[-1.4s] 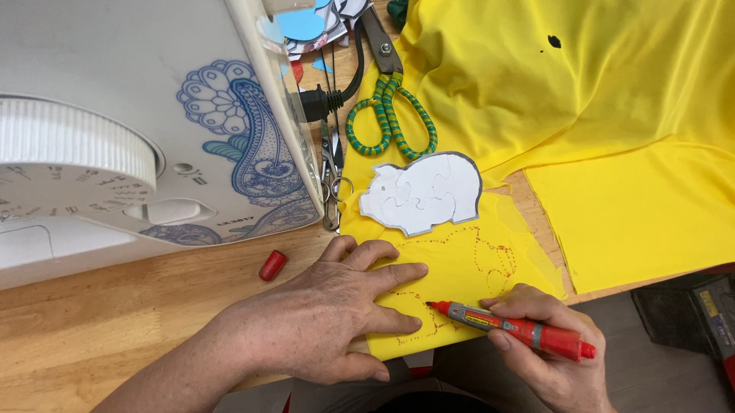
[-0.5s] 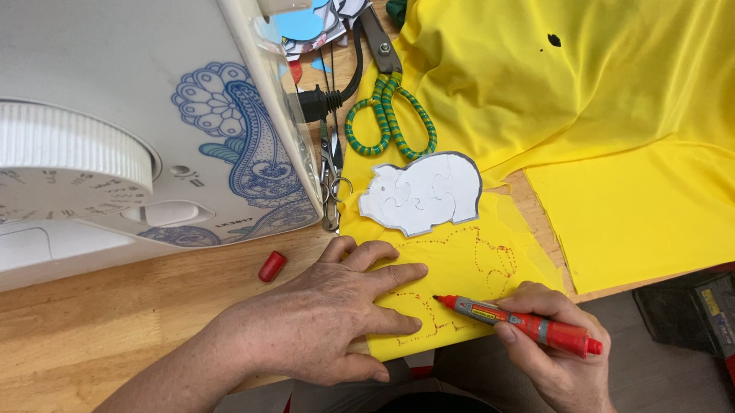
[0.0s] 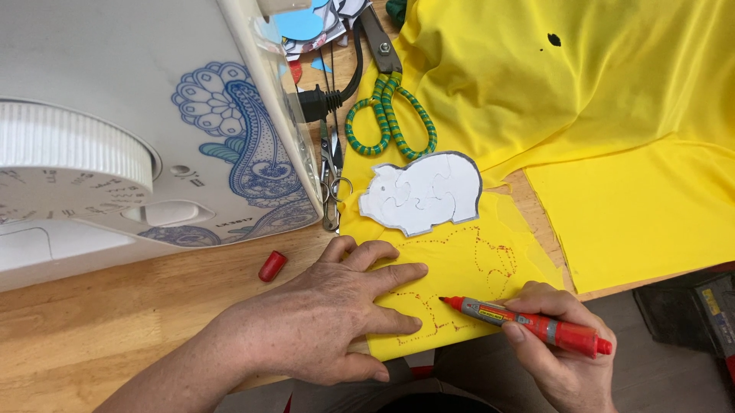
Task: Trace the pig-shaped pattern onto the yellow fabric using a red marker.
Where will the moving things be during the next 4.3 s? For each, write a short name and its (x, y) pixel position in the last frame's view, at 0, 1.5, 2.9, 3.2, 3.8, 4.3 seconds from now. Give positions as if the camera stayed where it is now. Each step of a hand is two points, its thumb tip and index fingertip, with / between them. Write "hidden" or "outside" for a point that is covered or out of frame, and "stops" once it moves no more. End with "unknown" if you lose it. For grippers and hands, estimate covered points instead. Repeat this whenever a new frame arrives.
red marker: (528, 324) (546, 325) (544, 318) (550, 319) (556, 316) (563, 319)
right hand: (508, 326)/(513, 308) (527, 327)/(531, 312) (527, 316)/(533, 304) (532, 316)/(538, 304) (540, 311)/(548, 302) (547, 313)/(553, 304)

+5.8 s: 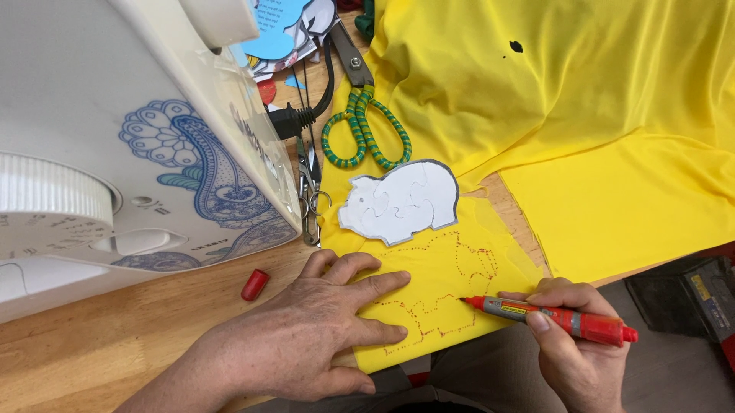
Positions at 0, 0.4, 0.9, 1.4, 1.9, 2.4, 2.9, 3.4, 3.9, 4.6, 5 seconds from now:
red marker: (550, 317) (551, 316) (578, 315) (563, 317) (568, 318) (570, 320) (575, 318) (575, 323) (587, 292) (605, 239) (605, 236)
left hand: (374, 390)/(403, 344) (375, 391)/(402, 345) (374, 389)/(403, 343) (373, 390)/(403, 343) (373, 390)/(403, 344) (376, 391)/(403, 344) (380, 394)/(406, 346) outside/(397, 372) (404, 391)/(373, 346) (413, 394)/(374, 354) (392, 386)/(360, 368)
right hand: (533, 313)/(536, 307) (532, 312)/(537, 304) (568, 311)/(574, 300) (545, 314)/(552, 302) (552, 317)/(559, 306) (553, 317)/(556, 308) (557, 316)/(564, 311) (558, 320)/(565, 312) (581, 287)/(578, 277) (607, 233)/(613, 237) (611, 229)/(608, 232)

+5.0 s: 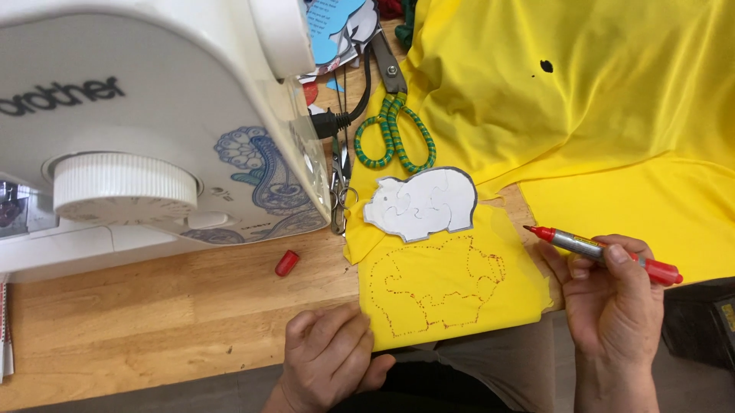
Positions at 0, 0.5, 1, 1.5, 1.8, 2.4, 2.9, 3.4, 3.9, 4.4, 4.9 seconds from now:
red marker: (604, 254) (600, 259) (580, 272) (533, 285) (547, 282) (510, 295) (502, 291) stops
left hand: (394, 359)/(369, 341) (399, 384)/(381, 338) (430, 364)/(407, 318) (435, 344)/(409, 301) (433, 338)/(406, 305) (434, 343)/(409, 304) stops
right hand: (610, 248)/(607, 250) (608, 258)/(606, 257) (578, 270)/(583, 265) (521, 288)/(530, 271) (533, 282)/(547, 270) (493, 294)/(511, 280) (485, 291)/(503, 277) stops

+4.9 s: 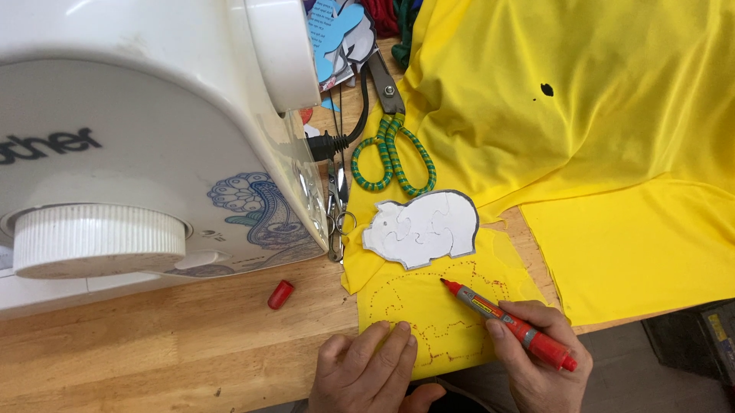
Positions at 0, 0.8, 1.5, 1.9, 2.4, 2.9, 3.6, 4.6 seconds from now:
red marker: (509, 322) (513, 327) (509, 331) (506, 331) (498, 335) (502, 340) (521, 341) (529, 350)
right hand: (492, 322)/(507, 307) (496, 324)/(508, 314) (492, 328)/(503, 317) (489, 330)/(499, 317) (478, 338)/(488, 321) (482, 340)/(489, 328) (504, 337)/(511, 327) (509, 342)/(516, 338)

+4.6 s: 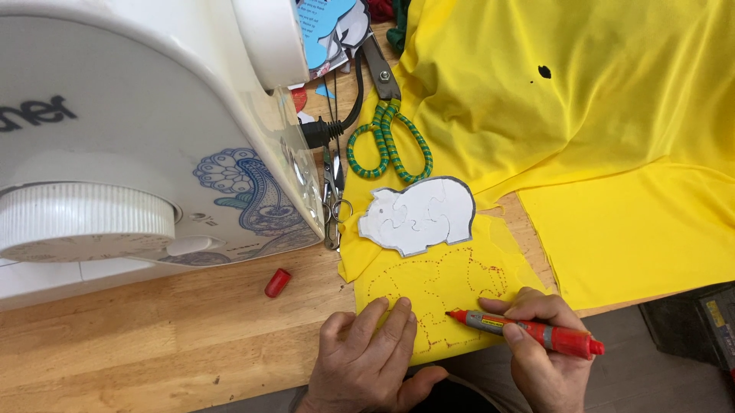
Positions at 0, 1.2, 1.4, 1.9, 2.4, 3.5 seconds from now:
red marker: (526, 332) (591, 329) (672, 321) (706, 292) (690, 281) (555, 360)
red marker cap: (277, 282) (277, 282) (277, 282) (277, 282) (277, 282) (394, 336)
left hand: (447, 374)/(414, 321) outside/(405, 383) outside/(394, 404) (306, 395)/(293, 403) (287, 323)/(253, 290) (416, 372)/(404, 341)
right hand: (506, 324)/(512, 321) (591, 333)/(592, 319) (682, 319)/(680, 311) (720, 295)/(719, 297) (700, 281)/(702, 283) (555, 367)/(551, 342)

